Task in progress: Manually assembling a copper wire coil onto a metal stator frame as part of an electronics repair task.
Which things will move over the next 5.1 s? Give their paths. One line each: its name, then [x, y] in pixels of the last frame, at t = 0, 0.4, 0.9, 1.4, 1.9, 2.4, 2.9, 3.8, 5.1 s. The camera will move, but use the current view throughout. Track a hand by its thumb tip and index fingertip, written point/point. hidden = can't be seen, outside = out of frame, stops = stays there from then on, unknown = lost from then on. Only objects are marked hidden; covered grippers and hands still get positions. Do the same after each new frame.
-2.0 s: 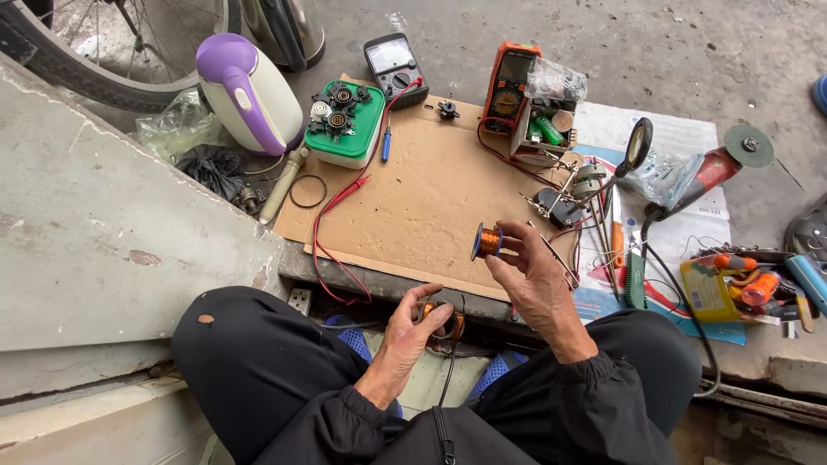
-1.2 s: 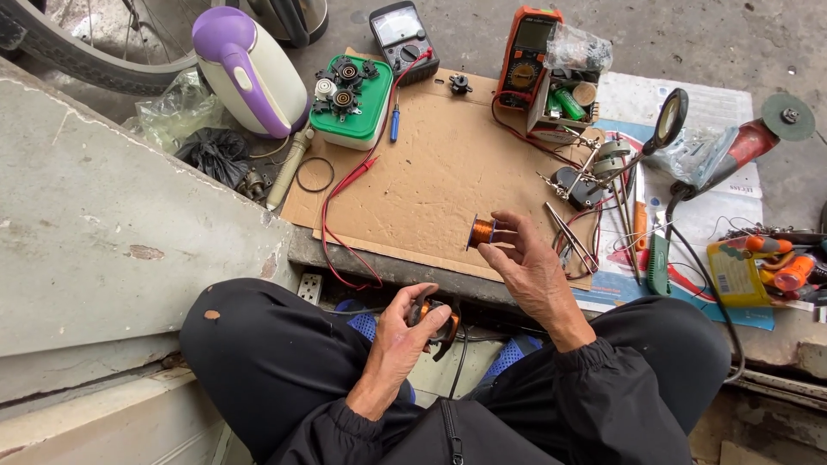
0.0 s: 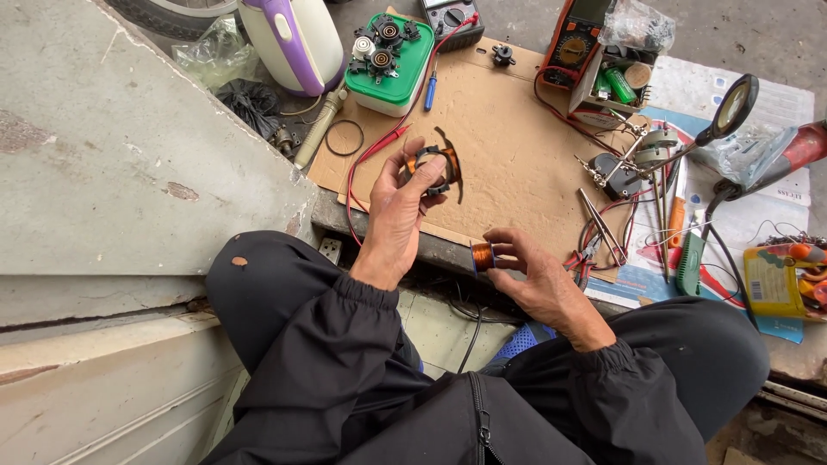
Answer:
black stator frame with copper windings: [432, 169] [427, 194] [459, 278] [449, 208] [429, 199] [448, 248] [450, 280] [433, 204] [428, 261]
blue spool of copper wire: [482, 257] [488, 269] [521, 199] [491, 243] [485, 294] [499, 226] [492, 205] [481, 278] [474, 210]
left hand: [442, 160]/[422, 141] [441, 187]/[417, 173] [477, 276]/[467, 250] [454, 190]/[453, 170] [432, 179]/[419, 183] [459, 243]/[446, 225] [455, 278]/[464, 257] [445, 189]/[427, 192] [426, 227]/[434, 223]
right hand: [489, 274]/[487, 235] [497, 294]/[494, 245] [512, 231]/[538, 187] [493, 267]/[497, 220] [499, 318]/[483, 273] [501, 262]/[511, 203] [492, 230]/[507, 189] [494, 299]/[475, 252] [476, 231]/[478, 187]

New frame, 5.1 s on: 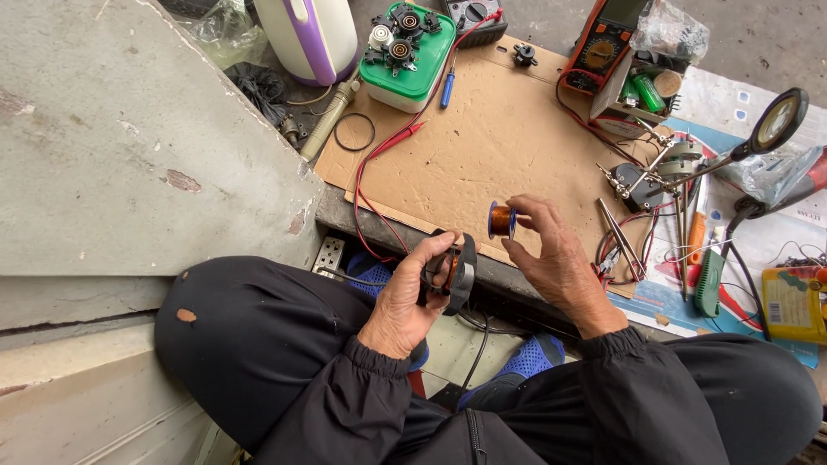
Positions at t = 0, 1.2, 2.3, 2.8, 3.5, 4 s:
black stator frame with copper windings: [450, 273] [449, 260] [458, 241] [450, 231] [459, 257] [471, 273]
blue spool of copper wire: [501, 221] [506, 233] [478, 274] [475, 286] [492, 251] [508, 237]
left hand: [451, 236]/[458, 232] [442, 224]/[454, 229] [457, 225]/[459, 213] [461, 224]/[446, 203] [479, 250]/[461, 233] [488, 277]/[475, 241]
right hand: [502, 243]/[507, 197] [524, 245]/[519, 212] [487, 274]/[490, 257] [489, 278]/[482, 278] [502, 256]/[501, 234] [520, 225]/[517, 231]

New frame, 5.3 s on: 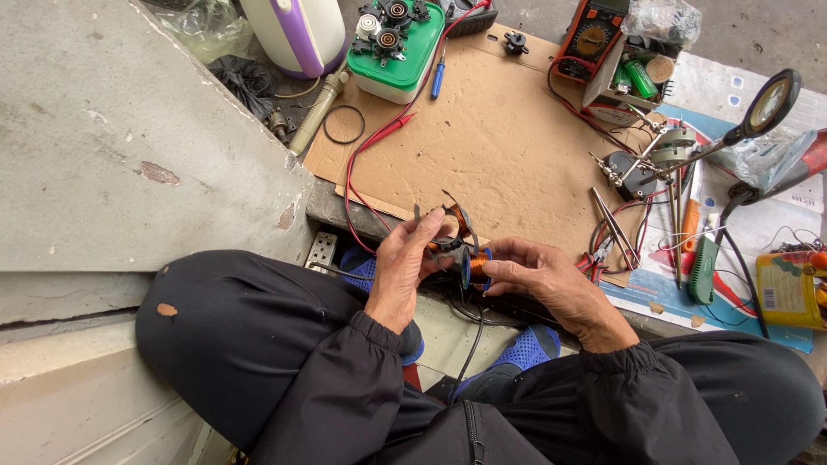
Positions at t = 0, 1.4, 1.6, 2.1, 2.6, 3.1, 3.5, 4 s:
black stator frame with copper windings: [447, 231] [469, 260] [463, 225] [449, 212] [464, 263] [477, 261] [445, 216] [457, 258]
blue spool of copper wire: [477, 267] [497, 234] [490, 243] [477, 264] [500, 231] [495, 234] [479, 276] [504, 231]
left hand: [441, 211]/[436, 218] [474, 265]/[468, 226] [468, 222]/[451, 193] [463, 210]/[436, 191] [478, 268]/[464, 237] [479, 269]/[474, 228] [457, 220]/[429, 199] [475, 259]/[453, 232]
right hand: [489, 269]/[481, 254] [504, 245]/[509, 219] [492, 260]/[496, 228] [491, 281]/[487, 245] [508, 249]/[514, 214] [499, 250]/[506, 221] [488, 293]/[478, 256] [515, 260]/[517, 214]

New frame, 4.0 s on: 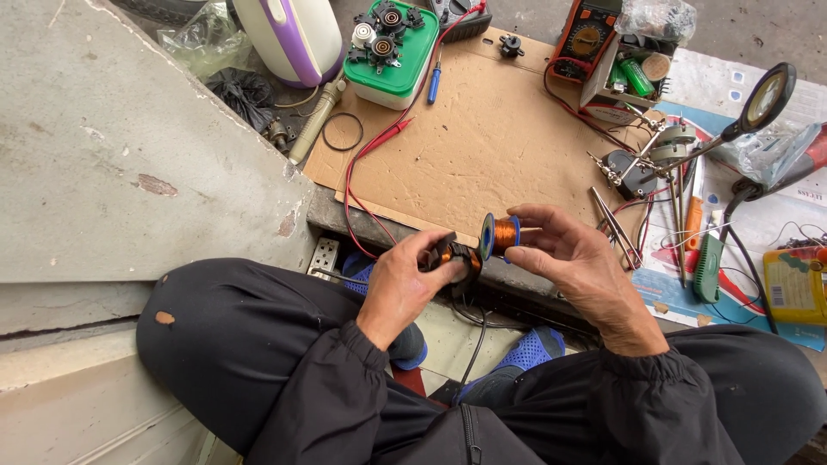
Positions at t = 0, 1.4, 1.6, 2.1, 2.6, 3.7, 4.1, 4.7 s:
black stator frame with copper windings: [455, 262] [457, 244] [467, 268] [480, 277] [452, 197] [458, 211] [444, 208] [465, 285]
blue spool of copper wire: [500, 234] [494, 246] [503, 229] [500, 233] [484, 267] [493, 247] [490, 265] [509, 220]
left hand: [472, 262]/[450, 236] [467, 244]/[442, 224] [474, 278]/[462, 246] [475, 284]/[476, 244] [460, 193]/[438, 172] [458, 205]/[448, 185] [453, 210]/[430, 192] [463, 287]/[464, 252]
right hand: [512, 262]/[513, 216] [506, 278]/[509, 225] [509, 257]/[518, 212] [502, 256]/[512, 215] [494, 288]/[488, 242] [496, 269]/[505, 226] [499, 288]/[491, 238] [510, 247]/[526, 201]

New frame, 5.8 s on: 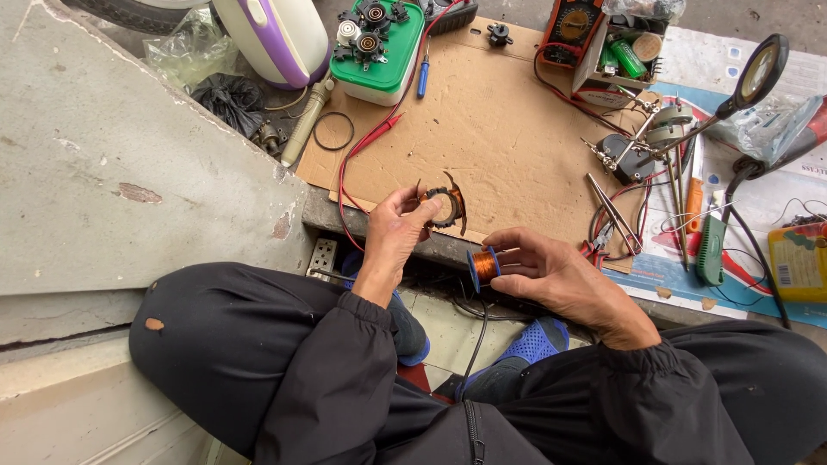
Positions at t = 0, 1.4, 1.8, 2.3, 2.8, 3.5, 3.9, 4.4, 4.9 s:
black stator frame with copper windings: [442, 207] [442, 241] [430, 200] [438, 205] [447, 241] [449, 265] [429, 193] [437, 208] [444, 249]
blue spool of copper wire: [483, 266] [485, 230] [476, 257] [472, 276] [490, 227] [498, 215] [480, 257] [476, 271] [499, 222]
left hand: [440, 202]/[425, 189] [437, 242]/[432, 204] [429, 199]/[412, 174] [436, 198]/[421, 189] [448, 242]/[437, 215] [438, 263]/[447, 222] [426, 195]/[410, 162] [435, 201]/[424, 199] [443, 248]/[434, 220]
right hand: [495, 288]/[485, 242] [489, 253]/[499, 210] [484, 278]/[481, 234] [485, 293]/[469, 252] [497, 258]/[498, 202] [493, 242]/[509, 197] [487, 281]/[481, 235] [489, 290]/[473, 245] [509, 255]/[515, 198]

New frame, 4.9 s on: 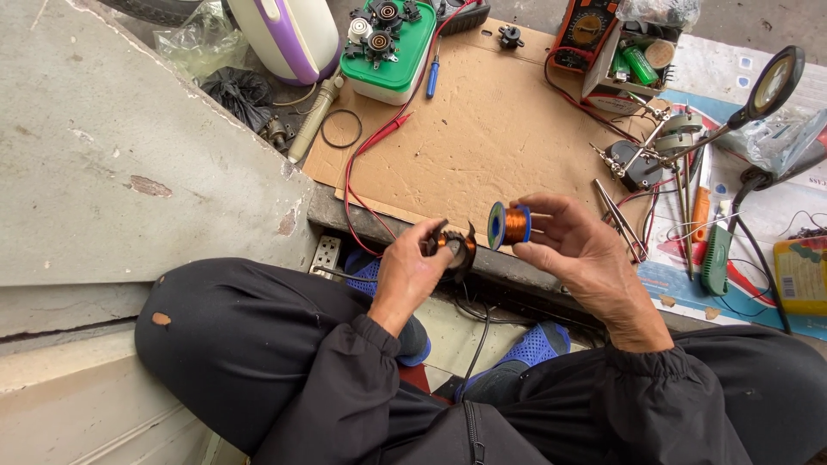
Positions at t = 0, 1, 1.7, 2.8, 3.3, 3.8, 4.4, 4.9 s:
black stator frame with copper windings: [451, 249] [471, 240] [447, 220] [455, 244] [437, 173] [453, 228] [463, 282] [439, 188]
blue spool of copper wire: [509, 225] [499, 237] [491, 262] [509, 216] [483, 262] [501, 229] [511, 205] [482, 265]
left hand: [450, 249]/[441, 220] [466, 235]/[467, 197] [444, 218]/[426, 202] [441, 244]/[446, 207] [433, 174]/[417, 150] [452, 226]/[434, 203] [450, 281]/[457, 249] [435, 189]/[429, 166]
right hand: [519, 258]/[526, 201] [496, 261]/[503, 219] [505, 288]/[498, 235] [504, 244]/[526, 199] [493, 288]/[487, 239] [506, 263]/[513, 204] [508, 233]/[530, 187] [492, 289]/[488, 239]

